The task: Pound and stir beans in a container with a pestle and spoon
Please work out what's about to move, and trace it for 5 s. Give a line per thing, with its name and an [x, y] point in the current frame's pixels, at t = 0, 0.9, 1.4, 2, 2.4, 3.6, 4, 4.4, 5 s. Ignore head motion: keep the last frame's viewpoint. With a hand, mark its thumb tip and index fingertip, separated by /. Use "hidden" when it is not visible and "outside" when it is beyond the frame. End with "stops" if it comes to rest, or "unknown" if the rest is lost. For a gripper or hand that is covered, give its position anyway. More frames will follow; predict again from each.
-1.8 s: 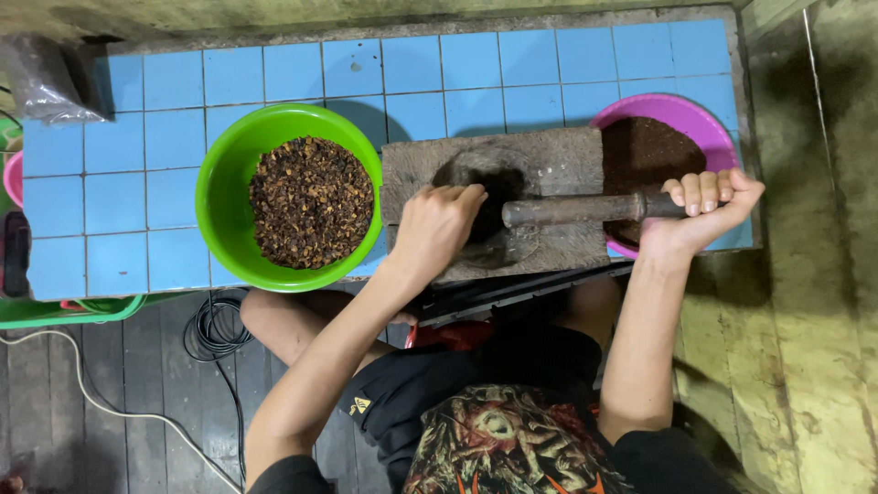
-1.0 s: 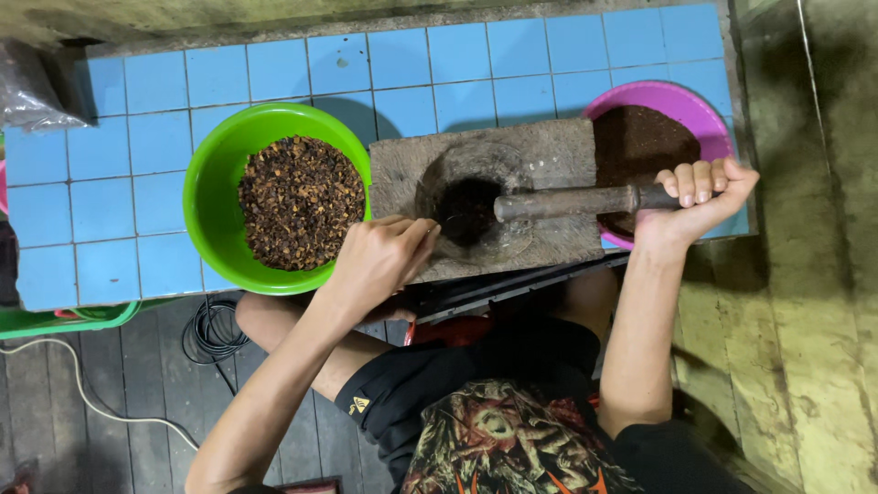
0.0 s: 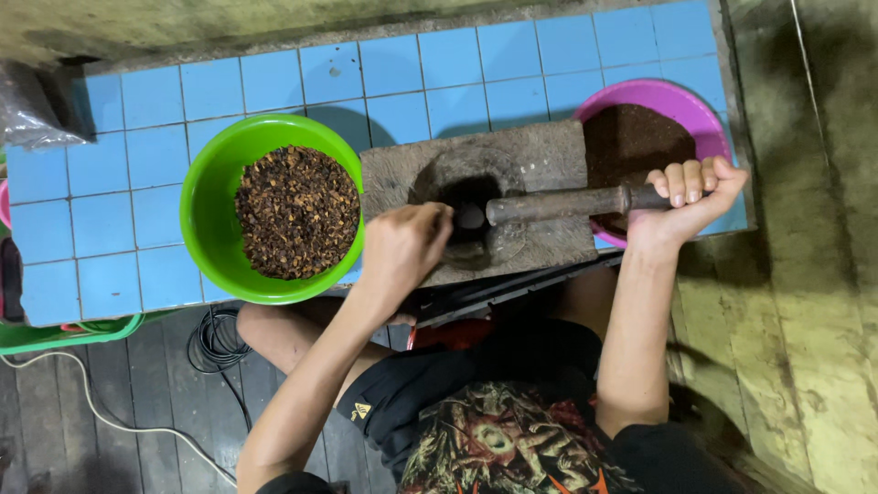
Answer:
wooden pestle: [597, 202] [562, 200] [500, 198] [526, 192] [503, 203] [495, 201] [508, 192] [491, 186] [476, 198]
metal spoon: [449, 218] [402, 184] [396, 183] [401, 178] stops
left hand: [448, 214]/[438, 225] [390, 192]/[396, 191] [389, 193]/[396, 190] [384, 189]/[392, 186] [384, 191]/[392, 190] [383, 189]/[391, 187] [384, 191]/[392, 190] [383, 189]/[391, 185] [382, 186]/[390, 182]
right hand: [718, 161]/[709, 187] [626, 159]/[636, 193] [518, 166]/[535, 193] [574, 163]/[580, 198] [522, 168]/[527, 202] [502, 171]/[512, 203] [531, 159]/[538, 191] [497, 147]/[507, 179] [463, 172]/[482, 204]

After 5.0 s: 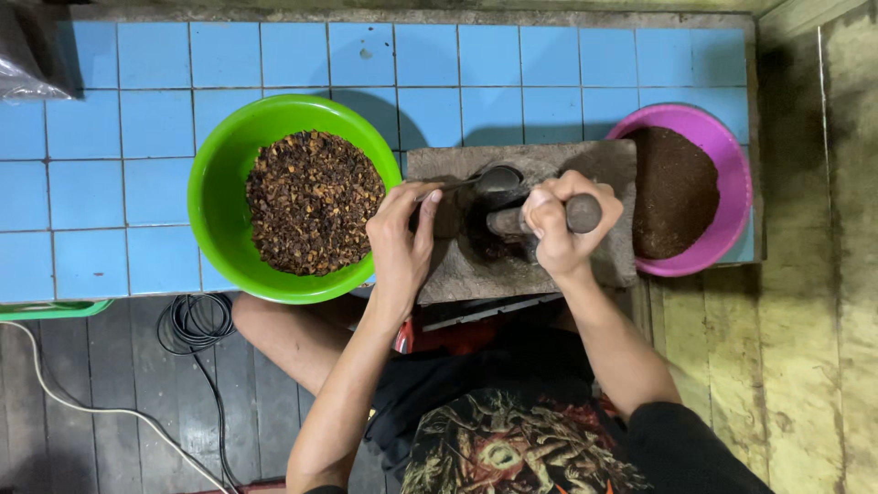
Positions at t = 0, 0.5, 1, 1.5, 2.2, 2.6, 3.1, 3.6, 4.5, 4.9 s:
wooden pestle: [540, 218] [570, 221] [547, 233] [546, 231] [552, 237] [585, 237] [564, 225] [557, 231] [574, 233] [561, 231]
right hand: [530, 190]/[545, 225] [604, 192]/[615, 222] [539, 211]/[552, 244] [535, 204]/[548, 240] [548, 211]/[558, 248] [612, 214]/[610, 248] [581, 193]/[574, 225] [558, 197]/[565, 239] [599, 203]/[595, 224] [568, 197]/[575, 232]

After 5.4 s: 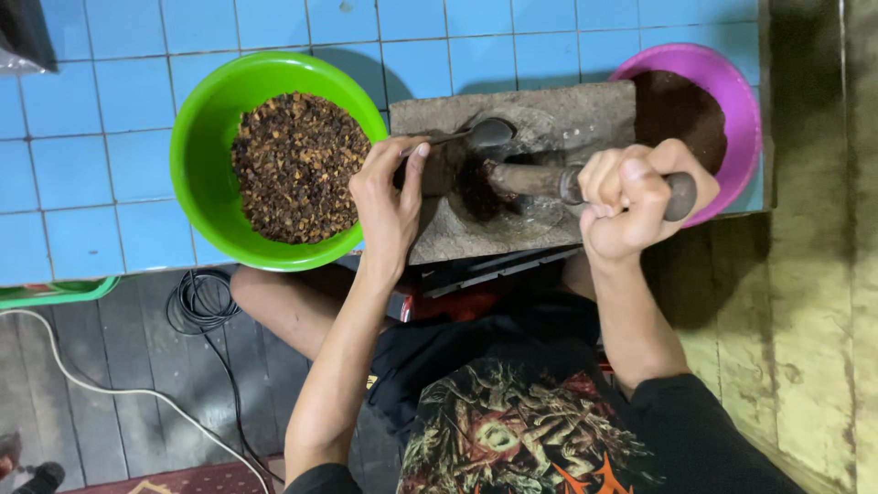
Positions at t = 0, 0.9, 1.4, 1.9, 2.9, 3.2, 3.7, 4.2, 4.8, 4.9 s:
wooden pestle: [580, 185] [546, 179] [573, 180] [602, 178] [555, 165] [560, 167] [555, 164] [581, 168] [591, 169] [583, 169]
right hand: [624, 159]/[630, 202] [547, 147]/[555, 187] [603, 154]/[610, 179] [679, 148]/[650, 209] [552, 131]/[563, 171] [566, 121]/[571, 163] [556, 119]/[562, 165] [586, 124]/[591, 172] [608, 124]/[611, 180] [596, 133]/[600, 180]

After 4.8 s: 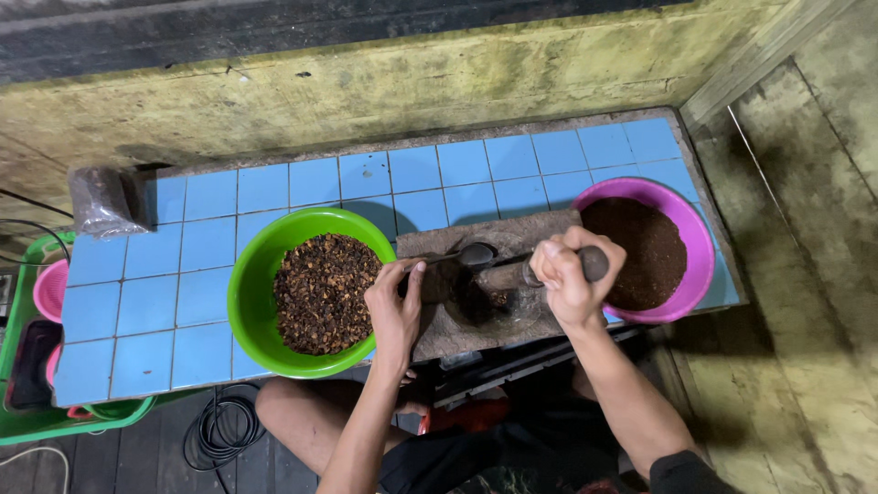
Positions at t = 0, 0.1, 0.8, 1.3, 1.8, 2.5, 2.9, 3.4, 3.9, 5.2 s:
wooden pestle: [539, 272] [536, 273] [542, 272] [541, 273] [527, 273] [535, 273] [519, 281] [557, 298] [542, 284] [552, 274]
right hand: [543, 240]/[556, 279] [539, 247]/[551, 280] [546, 254]/[573, 279] [550, 245]/[561, 273] [533, 247]/[541, 274] [542, 249]/[550, 274] [515, 259]/[526, 286] [582, 271]/[591, 298] [565, 254]/[574, 283] [574, 250]/[581, 280]

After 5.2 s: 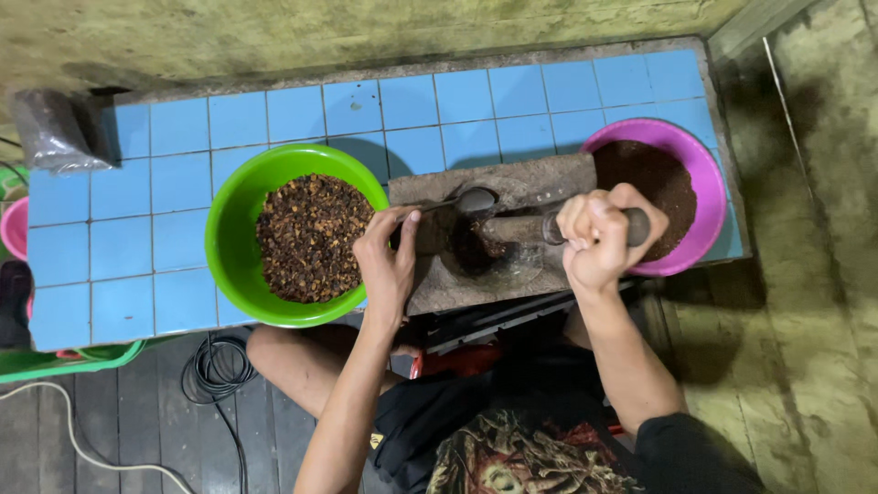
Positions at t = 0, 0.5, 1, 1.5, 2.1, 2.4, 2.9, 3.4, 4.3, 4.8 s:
wooden pestle: [562, 228] [525, 234] [530, 235] [550, 231] [555, 229] [535, 225] [552, 239] [549, 237] [536, 234] [533, 233]
right hand: [589, 201]/[594, 234] [526, 208]/[531, 236] [531, 207]/[539, 240] [566, 205]/[572, 236] [571, 197]/[580, 234] [542, 191]/[552, 225] [566, 210]/[574, 234] [561, 209]/[568, 240] [540, 205]/[551, 233] [533, 200]/[544, 237]

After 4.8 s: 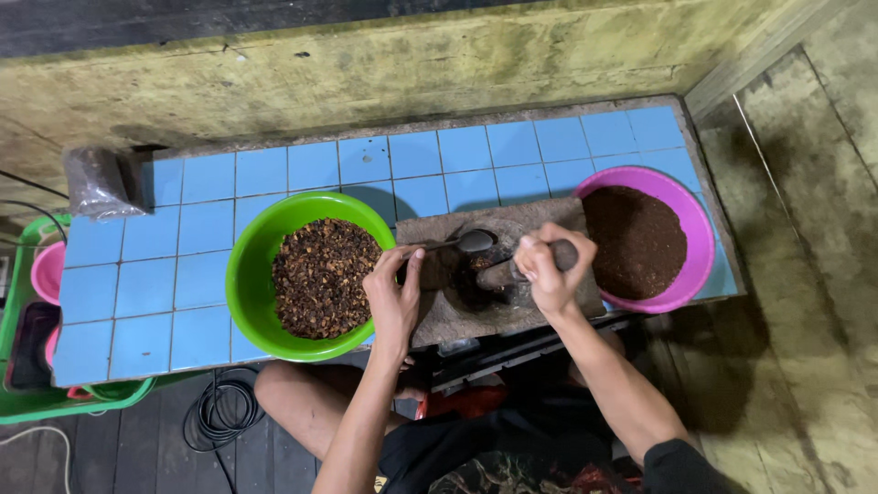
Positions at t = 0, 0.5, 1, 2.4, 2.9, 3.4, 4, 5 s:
wooden pestle: [525, 268] [518, 264] [524, 264] [519, 262] [508, 268] [547, 261] [536, 264] [518, 268]
right hand: [524, 238]/[535, 271] [512, 235]/[526, 267] [533, 239]/[536, 255] [512, 229]/[524, 261] [508, 245]/[516, 271] [571, 232]/[576, 272] [546, 236]/[555, 271] [514, 243]/[526, 276]

